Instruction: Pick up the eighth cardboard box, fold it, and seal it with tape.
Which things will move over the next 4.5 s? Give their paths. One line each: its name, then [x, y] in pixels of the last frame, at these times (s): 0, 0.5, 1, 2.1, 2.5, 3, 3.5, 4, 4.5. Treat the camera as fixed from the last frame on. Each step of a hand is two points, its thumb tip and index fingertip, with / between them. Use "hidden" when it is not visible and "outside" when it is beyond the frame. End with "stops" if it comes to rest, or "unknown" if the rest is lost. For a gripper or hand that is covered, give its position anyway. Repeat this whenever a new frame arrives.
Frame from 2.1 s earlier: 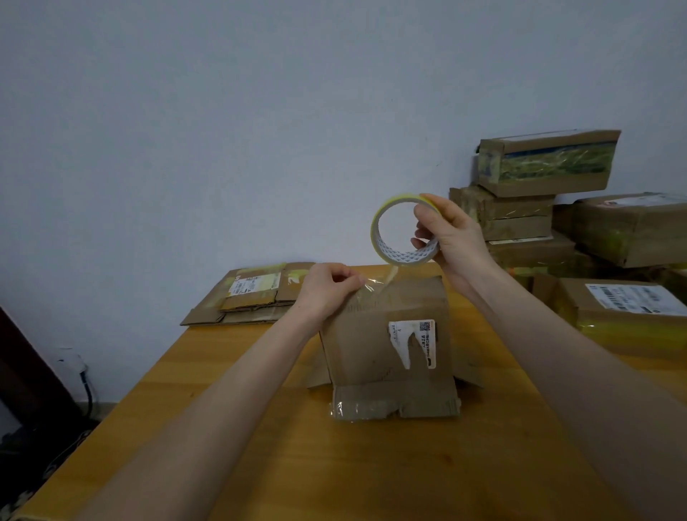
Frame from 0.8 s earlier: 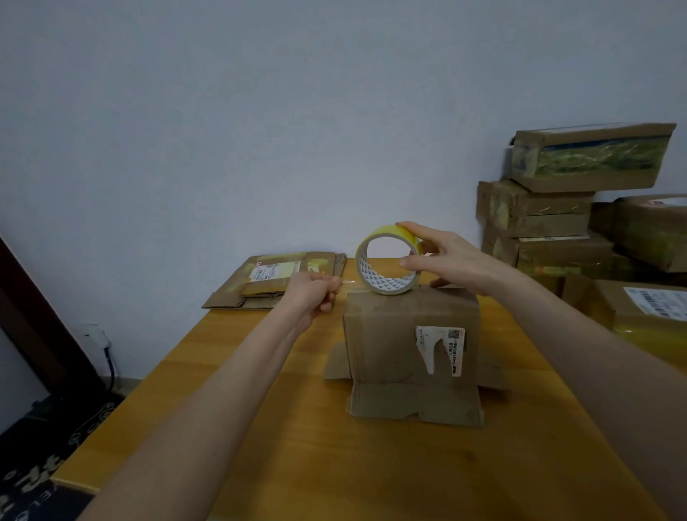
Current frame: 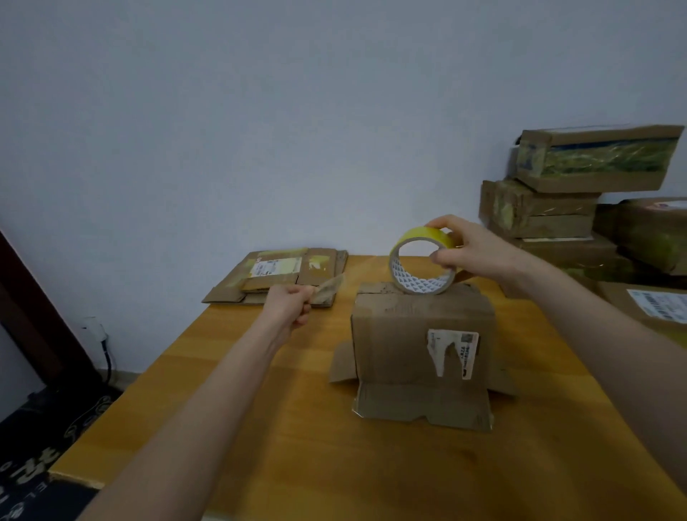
yellow tape roll: [423, 261] [414, 214] [413, 270] [416, 279] [413, 275] [448, 279] [484, 282] [477, 279] [488, 282]
cardboard box with torn white label: [423, 349] [423, 349] [423, 349] [429, 363] [426, 356] [426, 354] [436, 352] stops
left hand: [307, 289]/[315, 292] [292, 253]/[301, 252] [295, 297]/[305, 300] [371, 298]/[374, 316] [400, 335]/[390, 287] [398, 337]/[388, 284] [409, 333]/[411, 278] [417, 347]/[389, 282] [454, 351]/[442, 284]
right hand: [429, 256]/[422, 229] [417, 196]/[417, 175] [409, 243]/[404, 225] [414, 256]/[410, 238] [423, 277]/[424, 248] [441, 263]/[432, 241] [472, 266]/[465, 237] [476, 280]/[477, 270] [494, 276]/[499, 256]

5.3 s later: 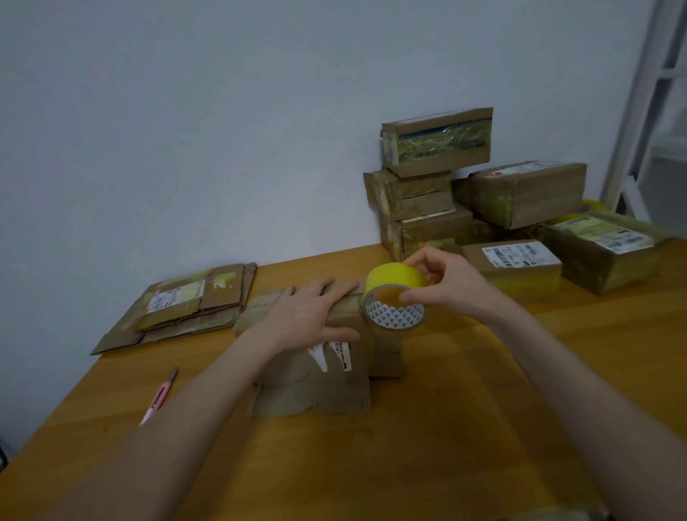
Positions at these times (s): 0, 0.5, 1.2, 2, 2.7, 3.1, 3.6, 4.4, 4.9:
yellow tape roll: [394, 297] [434, 314] [427, 329] [415, 338] [382, 337] [401, 331] [420, 321] [407, 336] [411, 332]
cardboard box with torn white label: [306, 346] [306, 346] [305, 345] [297, 339] [294, 338] stops
pink utility knife: [159, 399] [159, 399] [159, 399] [159, 399] [153, 398] [167, 363] [348, 286] [345, 288] [342, 286]
left hand: [358, 332]/[356, 276] [355, 334]/[358, 279] [370, 319]/[374, 283] [350, 318]/[362, 288] [157, 405]/[148, 399] [169, 374]/[164, 378] [338, 295]/[351, 268] [342, 307]/[329, 302] [349, 302]/[329, 283]
right hand: [398, 300]/[402, 274] [422, 307]/[416, 276] [425, 324]/[428, 305] [406, 336]/[415, 308] [368, 333]/[384, 303] [388, 330]/[407, 299] [408, 325]/[424, 293] [403, 333]/[403, 299] [396, 332]/[399, 289]

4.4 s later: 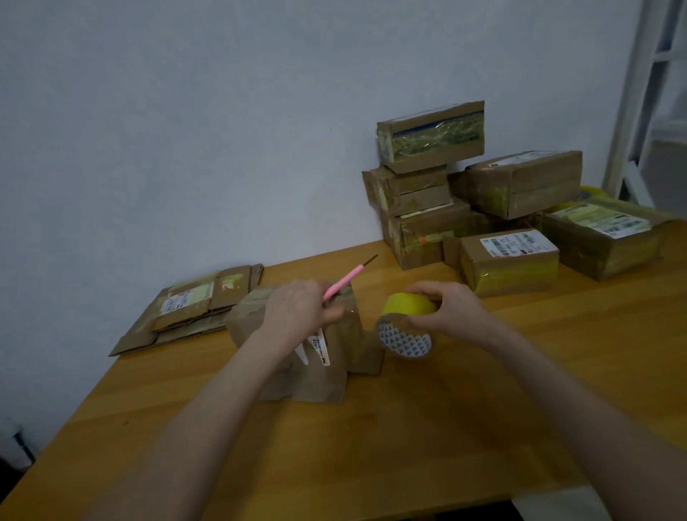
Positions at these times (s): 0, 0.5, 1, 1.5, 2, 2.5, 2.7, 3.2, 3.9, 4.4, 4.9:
yellow tape roll: [406, 325] [409, 320] [402, 324] [406, 315] [405, 315] [401, 311] [399, 314] [403, 315] [423, 295] [445, 276] [485, 288]
pink utility knife: [343, 281] [339, 279] [340, 303] hidden hidden hidden [348, 311] [364, 334] [383, 363] [380, 392] [380, 392]
left hand: [342, 300]/[330, 297] [348, 295]/[329, 277] [335, 308]/[328, 321] [339, 294]/[328, 309] [339, 302]/[332, 317] [342, 301]/[338, 321] [349, 303]/[338, 324] [337, 312]/[328, 326] [375, 375]/[355, 372] [423, 257]/[417, 254] [461, 258]/[459, 258]
right hand: [401, 322]/[401, 291] [393, 322]/[396, 281] [388, 327]/[395, 288] [389, 324]/[396, 281] [386, 328]/[388, 283] [385, 326]/[386, 284] [383, 327]/[385, 284] [385, 326]/[389, 284] [413, 310]/[427, 274] [434, 301]/[454, 262] [482, 293]/[484, 267]

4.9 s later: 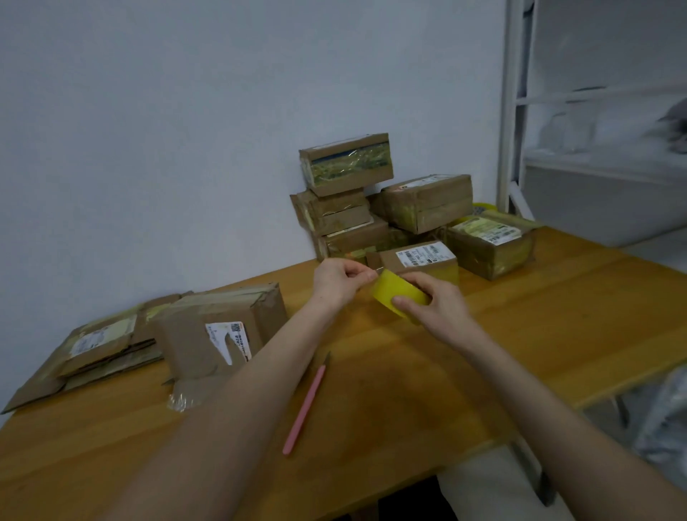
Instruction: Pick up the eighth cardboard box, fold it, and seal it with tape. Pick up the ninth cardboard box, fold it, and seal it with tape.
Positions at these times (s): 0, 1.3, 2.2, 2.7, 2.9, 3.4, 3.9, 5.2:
yellow tape roll: [399, 295] [422, 329] stops
cardboard box with torn white label: [222, 339] [211, 362] [215, 363] [235, 281] [244, 288] [253, 286] [266, 263] [266, 270]
small cardboard box with shipping label and yellow tape: [116, 338] [116, 338] [116, 338] [116, 338] [116, 338] [116, 338] [116, 338] [115, 296]
left hand: [373, 270]/[372, 271] [174, 318]/[164, 335] [163, 334]/[178, 345] [215, 312]/[193, 273] [244, 313]/[243, 314] [241, 292]/[228, 292] [243, 282]/[232, 261] [53, 309]/[35, 322]
right hand: [390, 300]/[392, 277] [245, 306]/[255, 313] [250, 301]/[262, 305] [278, 298]/[305, 257] [271, 306]/[278, 281] [269, 301]/[260, 273] [273, 284]/[263, 251] [174, 306]/[177, 294]

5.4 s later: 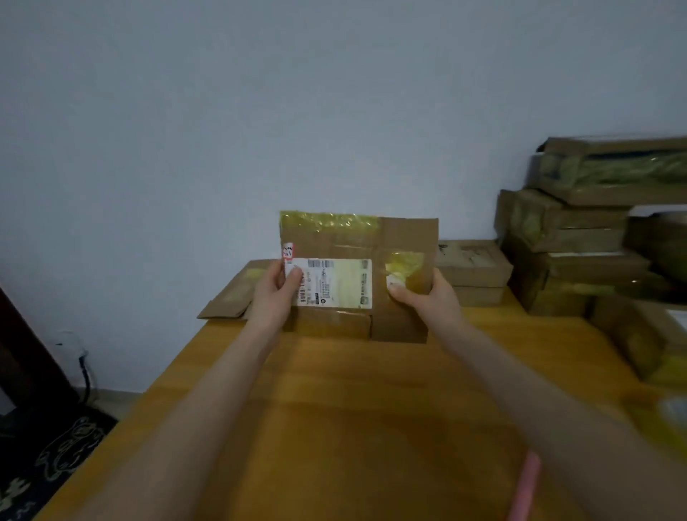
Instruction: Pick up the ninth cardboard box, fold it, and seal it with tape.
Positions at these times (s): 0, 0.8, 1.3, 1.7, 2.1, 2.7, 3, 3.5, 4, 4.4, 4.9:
yellow tape roll: [666, 424] [666, 424] [666, 424] [666, 424] [666, 424] [666, 424] [666, 424] [666, 424] [666, 424] [666, 424] [677, 445]
small cardboard box with shipping label and yellow tape: [360, 277] [429, 374] [404, 371] [407, 376] [415, 378] [414, 379] [374, 392] [439, 392] [438, 397] [440, 398] [445, 407]
left hand: [297, 270]/[301, 263] [399, 337]/[386, 299] [364, 319]/[347, 313] [370, 317]/[390, 303] [420, 368]/[402, 301] [420, 362]/[415, 301] [383, 385]/[388, 319] [452, 376]/[433, 311] [442, 378]/[438, 322] [440, 381]/[439, 323] [476, 359]/[460, 320]
right hand: [388, 288]/[407, 266] [435, 370]/[445, 295] [430, 354]/[427, 322] [432, 335]/[426, 295] [429, 348]/[423, 298] [423, 346]/[421, 303] [383, 380]/[383, 329] [447, 366]/[439, 319] [444, 374]/[441, 327] [446, 382]/[442, 325] [677, 434]/[683, 421]

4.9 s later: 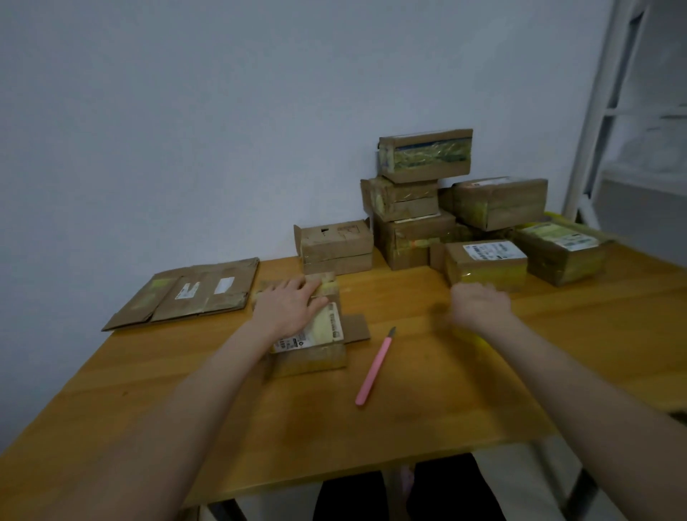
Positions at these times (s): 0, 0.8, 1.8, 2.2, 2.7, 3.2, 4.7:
yellow tape roll: [472, 329] [296, 265] [288, 265] [299, 264] [298, 267] [299, 266] [361, 298]
left hand: [328, 294]/[321, 273] [256, 244]/[262, 259] [244, 266]/[243, 272] [217, 282]/[220, 285] [256, 314]/[259, 317] [305, 318]/[298, 279] [264, 285]/[265, 288]
right hand: [452, 313]/[457, 306] [299, 239]/[291, 239] [284, 263]/[278, 238] [277, 261]/[280, 238] [285, 265]/[302, 252] [309, 276]/[309, 258] [355, 294]/[359, 279]

